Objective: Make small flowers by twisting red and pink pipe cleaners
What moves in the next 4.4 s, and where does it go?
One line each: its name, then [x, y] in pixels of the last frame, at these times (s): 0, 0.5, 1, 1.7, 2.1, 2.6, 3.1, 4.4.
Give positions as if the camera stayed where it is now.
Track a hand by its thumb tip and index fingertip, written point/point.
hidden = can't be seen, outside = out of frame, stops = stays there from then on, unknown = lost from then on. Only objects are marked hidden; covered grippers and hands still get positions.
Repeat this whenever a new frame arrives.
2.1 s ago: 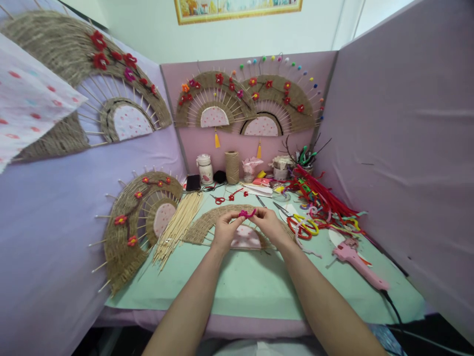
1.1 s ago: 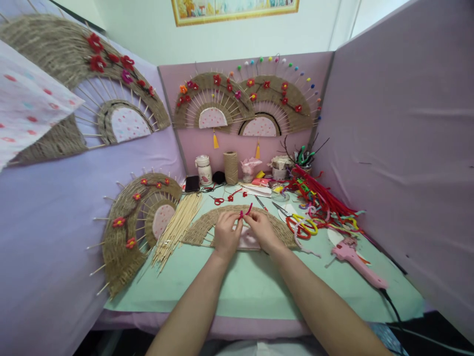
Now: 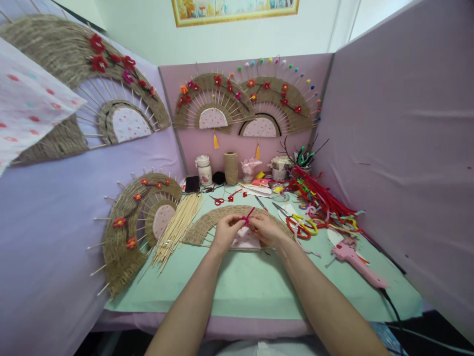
magenta pipe cleaner flower: [245, 221] [240, 222] [239, 227] [237, 235] stops
left hand: [246, 220]/[245, 219] [240, 219]/[239, 220] [235, 228]/[237, 227] [220, 218]/[221, 231] [223, 221]/[221, 234] [224, 220]/[222, 234] [224, 221]/[221, 234] [236, 223]/[239, 227]
right hand: [244, 220]/[247, 223] [254, 208]/[253, 209] [251, 191]/[254, 196] [253, 183]/[252, 183] unknown

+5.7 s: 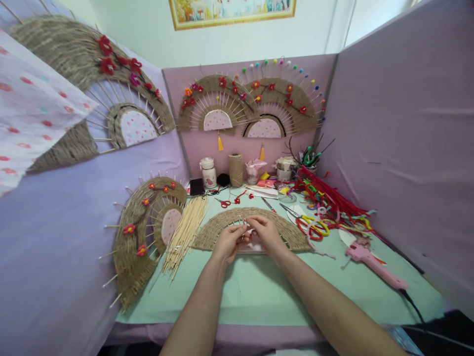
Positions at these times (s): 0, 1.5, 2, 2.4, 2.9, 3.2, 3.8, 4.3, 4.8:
left hand: [249, 225]/[249, 230] [252, 227]/[253, 230] [255, 230]/[256, 236] [256, 232]/[256, 236] [252, 228]/[256, 232] [250, 229]/[252, 230] [251, 227]/[252, 229] [251, 227]/[252, 231] [248, 223]/[247, 225]

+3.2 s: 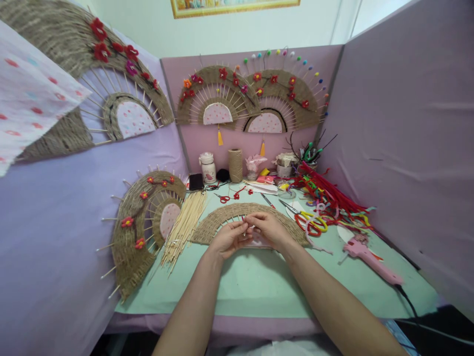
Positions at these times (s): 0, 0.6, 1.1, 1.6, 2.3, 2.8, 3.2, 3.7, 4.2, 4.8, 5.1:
left hand: [248, 224]/[250, 225] [249, 222]/[250, 224] [249, 222]/[250, 226] [246, 218]/[246, 220] [246, 219]/[245, 220] [246, 218]/[247, 218] [246, 220]/[248, 220] [246, 222]/[248, 223] [245, 219]/[245, 219] stops
right hand: [247, 218]/[245, 222] [249, 216]/[245, 214] [247, 219]/[244, 219] [250, 216]/[243, 212] [249, 217]/[242, 215] [251, 215]/[246, 212] [249, 217]/[246, 220] [249, 217]/[247, 220] [249, 215]/[248, 219] [245, 220]/[243, 217] [245, 220]/[243, 218]

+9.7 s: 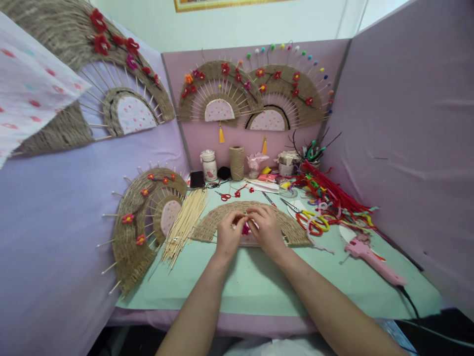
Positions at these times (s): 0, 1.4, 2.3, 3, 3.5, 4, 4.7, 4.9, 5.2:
magenta pipe cleaner flower: [246, 228] [246, 228] [241, 217] [243, 221] [240, 216] stops
right hand: [248, 219]/[244, 219] [254, 211]/[253, 215] [247, 220]/[245, 223] [249, 217]/[248, 221] stops

